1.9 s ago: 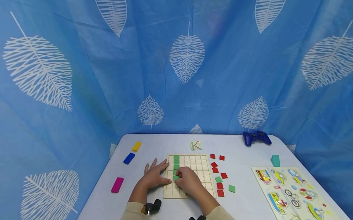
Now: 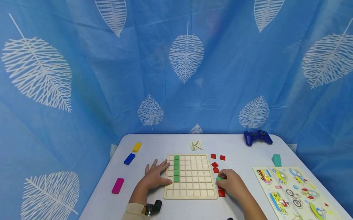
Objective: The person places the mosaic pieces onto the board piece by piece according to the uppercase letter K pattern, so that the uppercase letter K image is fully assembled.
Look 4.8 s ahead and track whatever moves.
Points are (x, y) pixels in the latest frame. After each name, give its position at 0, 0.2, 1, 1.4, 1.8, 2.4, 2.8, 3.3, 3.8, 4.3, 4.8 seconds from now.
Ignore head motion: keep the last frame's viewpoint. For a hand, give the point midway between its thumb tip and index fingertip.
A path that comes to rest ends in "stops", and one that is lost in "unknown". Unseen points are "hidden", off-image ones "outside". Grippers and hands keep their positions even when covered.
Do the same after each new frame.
green square tile: (219, 179) (220, 180) (221, 179) (217, 173) (193, 177) (176, 190) (176, 190) (176, 188) (178, 191) (176, 188) (176, 186)
right hand: (218, 181) (219, 181) (222, 181) (217, 175) (194, 179) (176, 193) (176, 194) (177, 192) (179, 194) (178, 191) (179, 189)

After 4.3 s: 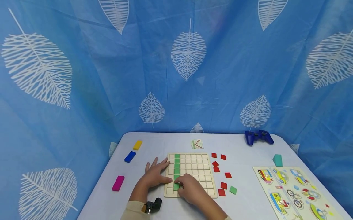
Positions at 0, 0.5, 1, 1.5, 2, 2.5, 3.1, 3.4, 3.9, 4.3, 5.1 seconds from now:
green square tile: (233, 190) (233, 190) (233, 190) (233, 190) (233, 190) (233, 190) (233, 190) (233, 190) (233, 190) (232, 183) (191, 184)
right hand: (178, 190) (179, 187) (179, 192) (179, 186) (179, 186) (210, 180) (235, 188) (235, 194) (236, 194) (234, 187) (195, 187)

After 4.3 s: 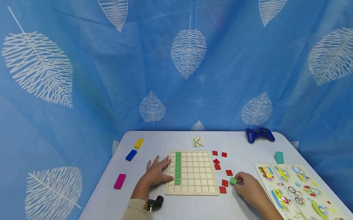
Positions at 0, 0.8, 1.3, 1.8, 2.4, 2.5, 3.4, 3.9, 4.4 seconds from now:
green square tile: (233, 181) (193, 182) (179, 189) stops
right hand: (235, 185) (196, 185) (182, 192) (180, 193) (179, 194) (179, 193) (179, 192) (179, 186) (182, 189)

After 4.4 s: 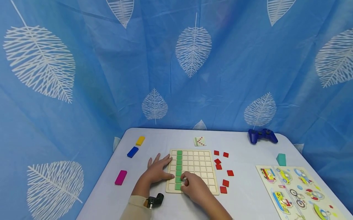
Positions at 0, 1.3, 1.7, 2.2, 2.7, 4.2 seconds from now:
red square tile: (219, 167) (219, 167) (218, 165) (219, 163) (199, 162) (184, 166)
right hand: (181, 185) (220, 168) (220, 169) (219, 167) (199, 163) (185, 169)

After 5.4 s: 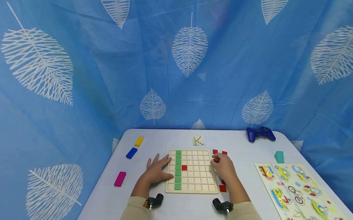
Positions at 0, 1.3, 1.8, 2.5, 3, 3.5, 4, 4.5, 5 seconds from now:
red square tile: (216, 160) (215, 159) (213, 157) (190, 158) (189, 160) stops
right hand: (213, 160) (217, 162) (215, 159) (191, 160) (190, 162) (190, 160) (216, 150) (225, 154) (226, 156)

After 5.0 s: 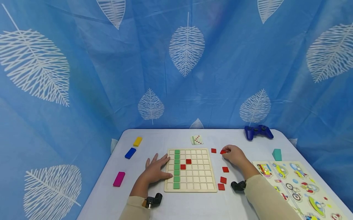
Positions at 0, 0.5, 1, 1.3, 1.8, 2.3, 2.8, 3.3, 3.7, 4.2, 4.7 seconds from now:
red square tile: (223, 152) (223, 152) (208, 149) (197, 153) (193, 155) stops
right hand: (224, 154) (224, 155) (208, 151) (197, 155) (194, 157) (194, 157) (205, 149) (214, 151) stops

